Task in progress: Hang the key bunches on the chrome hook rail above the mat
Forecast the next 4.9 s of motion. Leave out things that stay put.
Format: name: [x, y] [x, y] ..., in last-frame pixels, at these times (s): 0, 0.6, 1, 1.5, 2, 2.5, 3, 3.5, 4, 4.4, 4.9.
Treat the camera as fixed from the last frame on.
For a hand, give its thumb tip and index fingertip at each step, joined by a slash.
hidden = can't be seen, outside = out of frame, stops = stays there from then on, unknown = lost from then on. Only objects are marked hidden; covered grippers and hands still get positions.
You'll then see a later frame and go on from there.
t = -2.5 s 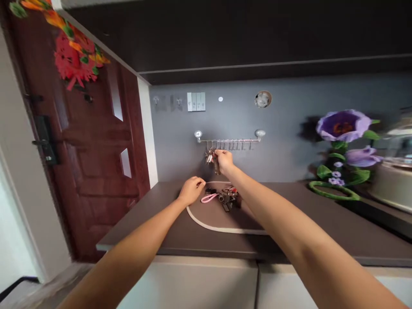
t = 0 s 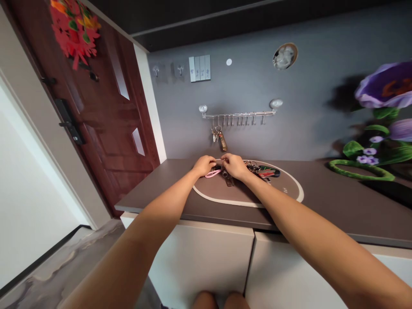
black-headed key on ring: hidden [218, 167] [217, 165] [217, 160] [218, 160] [221, 157] [223, 151] [224, 133] [223, 129] [222, 132] [223, 134]
left hand: [215, 164]/[218, 163] [214, 163]/[215, 166] [213, 158]/[214, 161] [215, 153]/[216, 154] [218, 152]/[217, 153] [219, 153]/[219, 153] [217, 157]/[219, 159] stops
right hand: [224, 161]/[220, 159] [222, 163]/[219, 162] [221, 163]/[219, 163] [222, 159]/[218, 157] [220, 155]/[219, 156] [223, 153]/[222, 155] [226, 147]/[226, 150] [227, 128]/[226, 130] [227, 126]/[225, 125] [226, 129]/[225, 129] [228, 132]/[226, 132]

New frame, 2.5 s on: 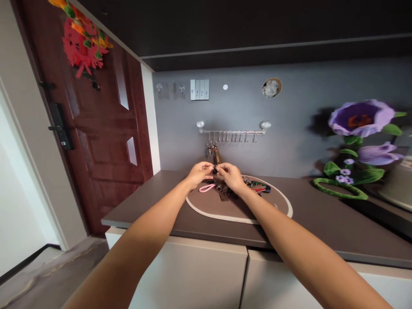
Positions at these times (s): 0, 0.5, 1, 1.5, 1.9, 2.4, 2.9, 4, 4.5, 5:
black-headed key on ring: [215, 171] [217, 166] [219, 148] stops
left hand: [214, 166]/[213, 167] [211, 171]/[213, 173] [211, 171]/[213, 174] [211, 171]/[213, 173] [209, 170]/[212, 173] [209, 171]/[211, 174] [209, 173]/[211, 175] [209, 179]/[211, 181] [210, 173]/[211, 175] [211, 167]/[211, 168]
right hand: [217, 167]/[216, 169] [221, 162]/[220, 164] [221, 144]/[220, 145] [221, 141]/[220, 141] [221, 144]/[220, 144] [222, 147]/[221, 147] [221, 157]/[219, 159] [215, 180]/[213, 179] [216, 180]/[214, 180] [216, 174]/[214, 173]

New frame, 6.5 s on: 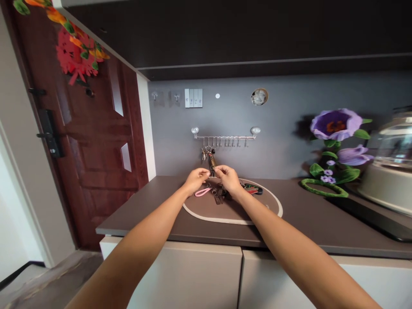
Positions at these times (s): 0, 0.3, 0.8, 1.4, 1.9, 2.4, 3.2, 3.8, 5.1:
black-headed key on ring: [212, 173] [216, 167] [219, 153] stops
left hand: [211, 173]/[210, 174] [211, 176]/[212, 179] [210, 178]/[212, 182] [210, 177]/[211, 182] [208, 177]/[210, 181] [208, 177]/[210, 181] [212, 182]/[214, 183] [212, 186]/[214, 187] [209, 182]/[212, 183]
right hand: [216, 169]/[214, 171] [219, 162]/[218, 165] [221, 148]/[220, 148] [219, 147]/[218, 146] [220, 150]/[219, 150] [221, 153]/[220, 152] [220, 170]/[220, 169] [220, 194]/[219, 195] [224, 182]/[223, 184]

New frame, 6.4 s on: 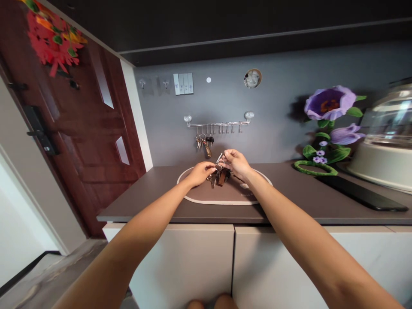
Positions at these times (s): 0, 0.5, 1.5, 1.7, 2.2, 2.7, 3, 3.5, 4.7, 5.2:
black key with metal clip: [220, 163] [219, 161] [219, 147] [219, 150] [214, 152] [211, 152] [211, 153] [215, 154] [217, 151] [219, 144]
left hand: [216, 169]/[218, 168] [217, 165]/[217, 166] [218, 143]/[218, 145] [218, 145]/[218, 147] [212, 146]/[212, 147] [209, 146]/[210, 146] [210, 147]/[211, 147] [214, 149]/[214, 148] [215, 149]/[215, 146] [213, 155]/[213, 154]
right hand: [224, 152]/[225, 154] [226, 149]/[227, 152] [232, 138]/[233, 139] [231, 142]/[234, 142] [225, 152]/[226, 146] [218, 159]/[218, 154] [219, 157]/[218, 155] [219, 151]/[218, 152] [220, 146]/[222, 148] [221, 139]/[223, 140]

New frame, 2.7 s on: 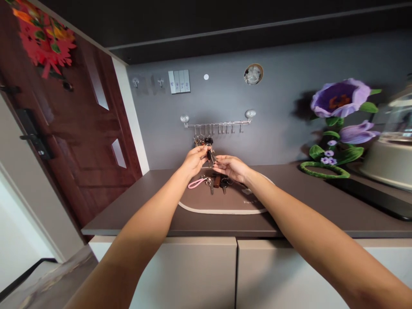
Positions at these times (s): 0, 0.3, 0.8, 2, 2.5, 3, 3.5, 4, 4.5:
black key with metal clip: [210, 154] [210, 156] [214, 157] [216, 153] [218, 145] [215, 139] [214, 140] stops
left hand: [208, 147]/[209, 148] [209, 149]/[209, 149] [213, 151]/[213, 150] [214, 151]/[214, 148] [212, 158]/[212, 156] [207, 163]/[207, 163] [203, 163]/[206, 165] [202, 164]/[204, 166] [202, 167]/[204, 168]
right hand: [218, 162]/[217, 157] [219, 159]/[217, 157] [218, 153]/[218, 153] [219, 147]/[221, 150] [221, 139]/[222, 141] [217, 132]/[216, 133] [217, 134]/[216, 135] [218, 137]/[217, 139] [219, 146]/[219, 144]

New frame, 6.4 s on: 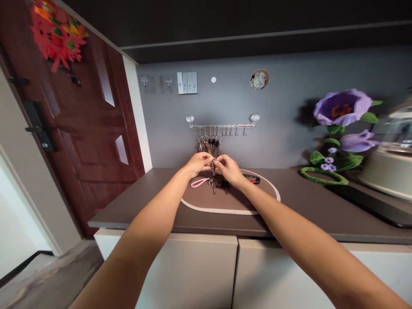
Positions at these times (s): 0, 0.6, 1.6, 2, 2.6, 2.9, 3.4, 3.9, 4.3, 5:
small silver keys on ring: [214, 166] [217, 159] [222, 142] stops
keys with pink loop strap: [200, 182] [200, 182] [200, 182] [200, 182] [200, 182] [200, 182] [199, 182] [198, 181] [202, 177] [211, 165]
left hand: [213, 158]/[213, 159] [212, 157]/[213, 158] [212, 164]/[213, 167] [209, 165]/[210, 167] [209, 166]/[209, 168] [210, 169]/[212, 170] [209, 180]/[213, 178] [206, 178]/[210, 180] [207, 170]/[212, 170] [214, 162]/[216, 159]
right hand: [215, 161]/[216, 162] [220, 157]/[221, 158] [226, 137]/[225, 135] [225, 141]/[225, 139] [224, 147]/[225, 144] [223, 154]/[222, 150] [221, 169]/[219, 167] [219, 170]/[217, 168] [219, 169]/[216, 168] [218, 162]/[217, 164]

